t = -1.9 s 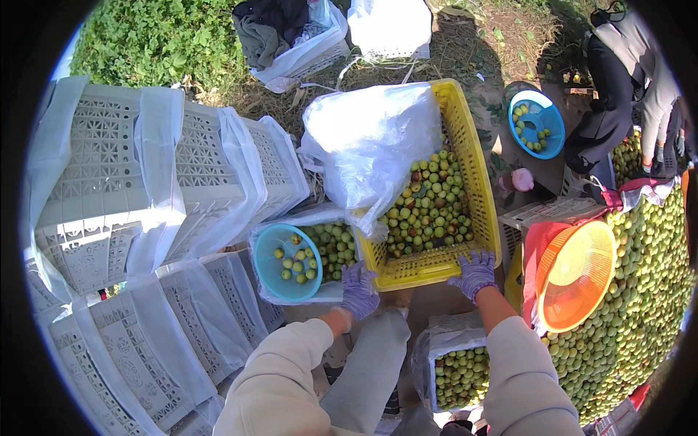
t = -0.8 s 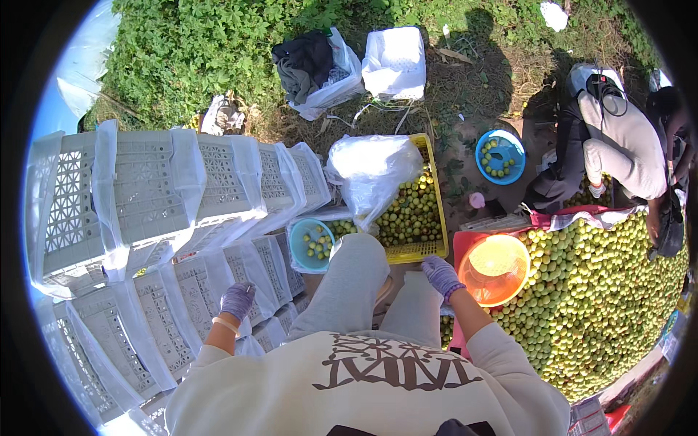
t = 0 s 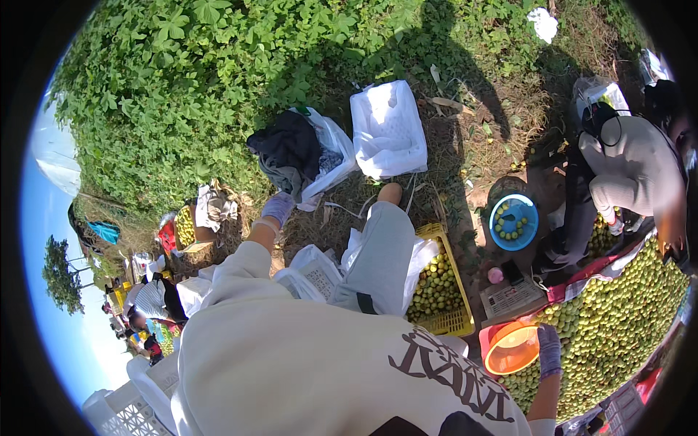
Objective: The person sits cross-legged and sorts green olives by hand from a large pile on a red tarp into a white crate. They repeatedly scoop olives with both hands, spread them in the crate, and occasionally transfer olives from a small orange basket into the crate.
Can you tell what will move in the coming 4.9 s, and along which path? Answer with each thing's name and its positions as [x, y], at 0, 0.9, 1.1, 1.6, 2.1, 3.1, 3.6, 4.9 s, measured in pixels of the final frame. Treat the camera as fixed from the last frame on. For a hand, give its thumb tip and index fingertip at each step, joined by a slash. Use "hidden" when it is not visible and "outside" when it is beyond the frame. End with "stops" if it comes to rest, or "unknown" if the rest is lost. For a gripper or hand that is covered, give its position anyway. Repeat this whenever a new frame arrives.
clear plastic bag: [328, 162] [367, 158] [482, 204] [569, 335] [563, 377] [530, 385] [530, 395] [510, 229]
dark gray work gloves: hidden [361, 162] [493, 220] [566, 367] [552, 406] outside [521, 432] hidden
left hand: [296, 205]/[291, 204] [367, 178]/[366, 174] [469, 244]/[467, 211] [595, 324]/[602, 314] [595, 371]/[590, 377] [561, 399]/[546, 402] [534, 413]/[537, 405] [495, 217]/[494, 214]
right hand: [541, 328]/[542, 323] [416, 242]/[428, 224] [472, 232]/[498, 203] [569, 384]/[580, 362] [548, 428]/[555, 415] outside [519, 429]/[519, 420] [493, 417]/[491, 413]

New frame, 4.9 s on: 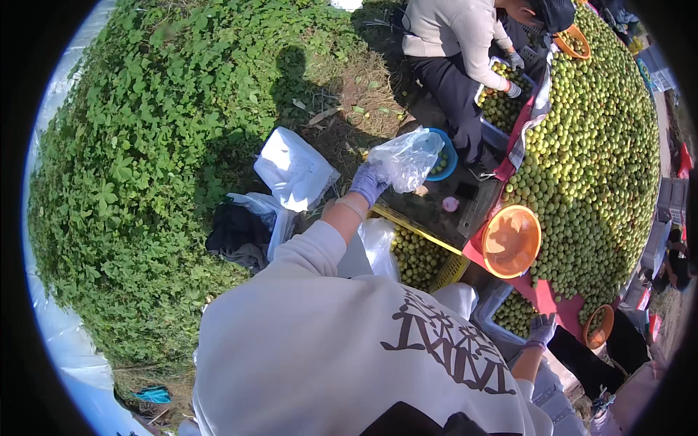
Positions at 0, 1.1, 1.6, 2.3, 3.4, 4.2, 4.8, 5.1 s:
clear plastic bag: [406, 158] [267, 142] hidden hidden hidden hidden hidden hidden
left hand: [378, 160]/[379, 159] [379, 206]/[378, 202] [373, 205]/[371, 202] [501, 283]/[505, 268] [494, 278]/[493, 272] [498, 271]/[497, 267] stops
right hand: [555, 314]/[550, 313] [467, 266]/[468, 267] [474, 346]/[470, 348] [545, 308]/[541, 320] [549, 310]/[551, 314] [557, 306]/[555, 321] [561, 309]/[559, 325] [562, 310]/[558, 319]

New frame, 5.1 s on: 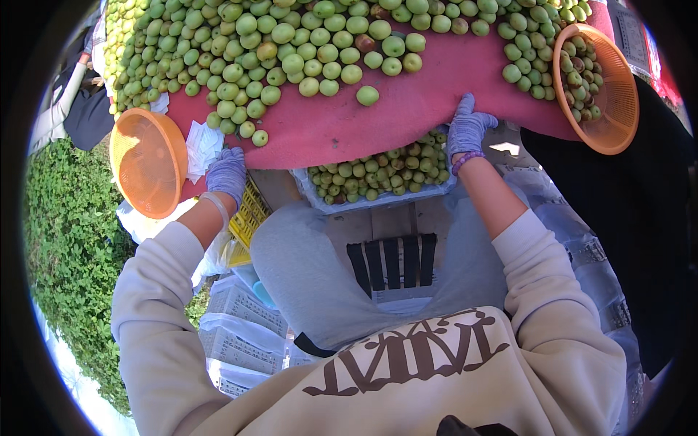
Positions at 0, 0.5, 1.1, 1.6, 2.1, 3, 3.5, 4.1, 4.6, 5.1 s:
plastic-lined white crate of green fruit: [380, 169] [380, 169] [371, 128] [374, 128] [372, 143] stops
left hand: [234, 164]/[235, 155] [221, 147]/[219, 130] [293, 142]/[286, 139] [299, 158]/[297, 153] [360, 168]/[351, 151] [326, 170]/[313, 151] [326, 162]/[308, 149] [361, 167]/[352, 146] [340, 152]/[329, 136] [349, 167]/[339, 151]
right hand: [465, 93]/[486, 113] [433, 110]/[434, 98] [445, 116]/[450, 107] [459, 128]/[460, 127] [402, 154]/[415, 133] [346, 163]/[341, 139] [341, 147]/[333, 134] [373, 140]/[369, 121] [390, 156]/[390, 143] [377, 157]/[370, 148]

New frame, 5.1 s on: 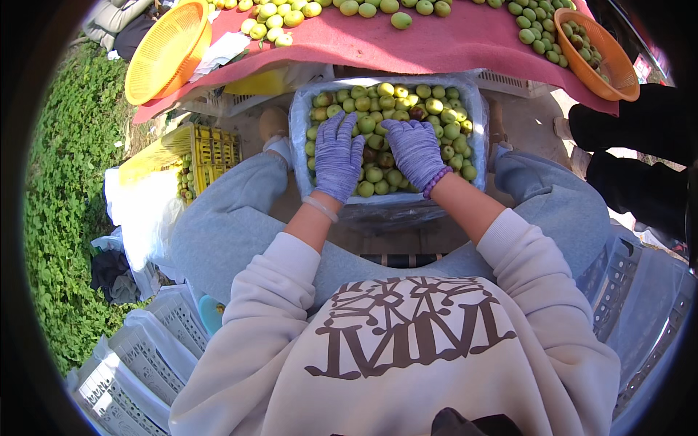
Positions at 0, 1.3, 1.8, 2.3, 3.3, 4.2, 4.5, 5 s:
left hand: [361, 139]/[354, 117] [203, 233]/[202, 234] [280, 266]/[276, 267] [289, 266]/[284, 266] [185, 144]/[185, 131] [379, 140]/[369, 109] [387, 152]/[378, 119] [425, 134]/[417, 100]
right hand: [394, 140]/[387, 128] [357, 227]/[353, 214] [384, 232]/[382, 223] [363, 243]/[364, 238] [353, 139]/[351, 122] [427, 125]/[424, 103] [439, 101]/[445, 89] [464, 103]/[467, 91]

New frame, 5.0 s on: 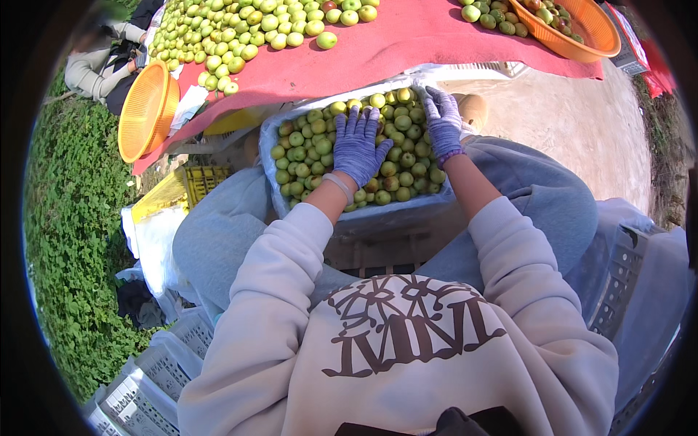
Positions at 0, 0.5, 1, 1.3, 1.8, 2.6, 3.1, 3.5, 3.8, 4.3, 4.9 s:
small green fruit: hidden hidden hidden [298, 151] [275, 164] hidden hidden hidden hidden hidden hidden
left hand: [390, 142]/[375, 110] [377, 164]/[366, 129] [331, 157]/[332, 137] [300, 157]/[296, 145] [283, 163]/[270, 154] [301, 206]/[290, 189] [300, 195]/[288, 191] [310, 199]/[295, 185] [295, 197]/[292, 186] [302, 196]/[292, 190] [289, 161]/[276, 150]
right hand: [426, 102]/[428, 89] [415, 135]/[418, 111] [391, 143]/[396, 126] [392, 146]/[391, 132] [327, 195]/[313, 181] [325, 191]/[315, 174] [328, 181]/[322, 161] [309, 160]/[308, 156] [319, 148]/[313, 159] [311, 162]/[308, 154] [283, 135]/[290, 124]

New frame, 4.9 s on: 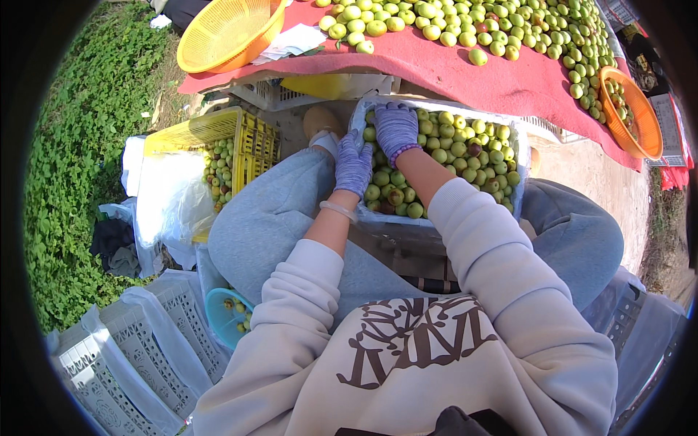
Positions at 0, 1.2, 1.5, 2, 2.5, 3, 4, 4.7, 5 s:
left hand: [368, 148]/[355, 132] [398, 156]/[394, 133] [402, 146]/[398, 117] [401, 147]/[395, 123] [405, 144]/[403, 125] [322, 128]/[331, 135] [388, 164]/[385, 133] [398, 163]/[397, 130] [393, 164]/[390, 140]
right hand: [370, 119]/[379, 111] [420, 137]/[426, 119] [431, 136]/[441, 120] [434, 140]/[442, 126] [444, 132]/[446, 122] [366, 178]/[364, 151] [408, 142]/[411, 134] [416, 129]/[429, 128] [397, 160]/[398, 162]

